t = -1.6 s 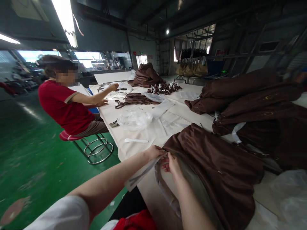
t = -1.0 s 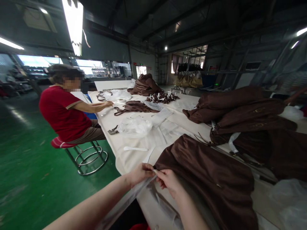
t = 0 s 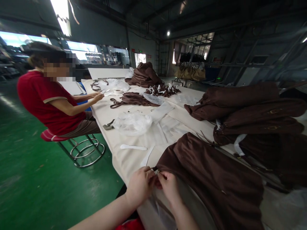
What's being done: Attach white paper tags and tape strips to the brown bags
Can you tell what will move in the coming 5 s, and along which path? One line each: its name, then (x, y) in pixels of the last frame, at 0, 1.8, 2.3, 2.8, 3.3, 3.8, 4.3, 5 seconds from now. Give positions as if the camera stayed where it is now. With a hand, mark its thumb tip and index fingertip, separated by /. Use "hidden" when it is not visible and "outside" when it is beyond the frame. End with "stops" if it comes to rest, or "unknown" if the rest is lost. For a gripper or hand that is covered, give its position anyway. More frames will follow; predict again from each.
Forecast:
brown leather bag: (213, 176) hidden hidden (203, 180) (199, 174) (203, 177) (204, 182) (206, 187)
long white paper sleeve: (154, 176) hidden hidden (123, 200) (145, 179) (146, 181) (112, 223) outside
clear tape strip: hidden hidden hidden outside (145, 181) (148, 181) (146, 186) (147, 189)

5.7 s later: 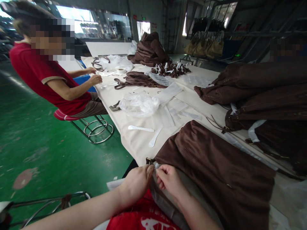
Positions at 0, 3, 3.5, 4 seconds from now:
brown leather bag: (218, 171) hidden hidden (200, 142)
right hand: (155, 169)/(157, 177) outside outside unknown

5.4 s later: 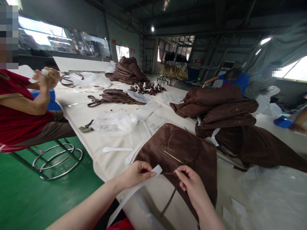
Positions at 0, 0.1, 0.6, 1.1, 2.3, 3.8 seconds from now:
long white paper sleeve: (134, 190) (137, 189) (148, 192) (140, 197) (148, 190) (181, 168)
left hand: (156, 174)/(151, 179) (156, 178)/(153, 181) (156, 191)/(153, 195) (154, 191)/(151, 195) (170, 176)/(162, 182) (183, 164)/(183, 167)
right hand: (177, 171)/(177, 173) (179, 172)/(180, 173) (185, 169)/(186, 168) (183, 170)/(184, 168) (186, 165)/(181, 163) (191, 166)/(187, 167)

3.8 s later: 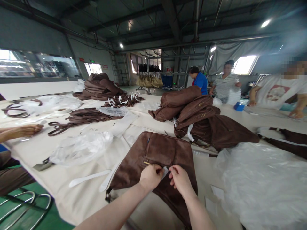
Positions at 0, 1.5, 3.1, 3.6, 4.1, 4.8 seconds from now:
brown leather bag: (161, 163) (158, 163) (154, 162) (154, 161) (155, 161) (157, 161)
long white paper sleeve: (162, 174) (147, 202) (149, 200) (152, 196) (148, 202) (143, 213)
clear tape strip: hidden hidden hidden hidden (208, 189) (163, 178)
left hand: (162, 170)/(164, 173) (164, 168)/(166, 183) (162, 180)/(162, 183) (161, 180)/(164, 185) unknown
right hand: (171, 170)/(168, 171) (164, 170)/(166, 178) unknown

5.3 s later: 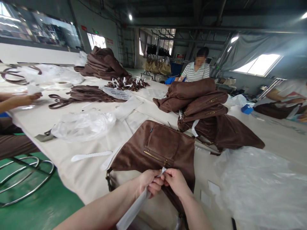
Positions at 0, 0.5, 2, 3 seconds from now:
long white paper sleeve: (138, 204) (142, 201) (156, 198) (169, 195)
left hand: (165, 173)/(161, 178) (161, 169)/(161, 175) (164, 173)/(165, 187) (105, 145)/(109, 153)
right hand: (163, 173)/(161, 179) (166, 167)/(165, 175) (167, 166)/(162, 172) unknown

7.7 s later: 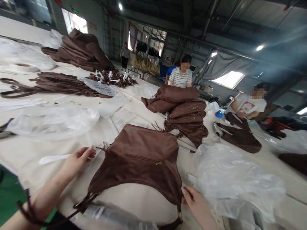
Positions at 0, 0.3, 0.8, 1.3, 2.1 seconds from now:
brown leather bag: (141, 160) (144, 158) (146, 156) (139, 156) (136, 159)
small white paper tag: (184, 186) (192, 191) (164, 169) (150, 163) (146, 167)
left hand: (95, 148)/(95, 154) (121, 185)/(128, 166) (143, 168)/(145, 164) (154, 158)/(150, 161) (145, 165)/(145, 170)
right hand: (185, 189)/(184, 191) (193, 196)/(189, 189) (169, 175)/(164, 170) (160, 163)/(159, 161) (154, 170)/(153, 174)

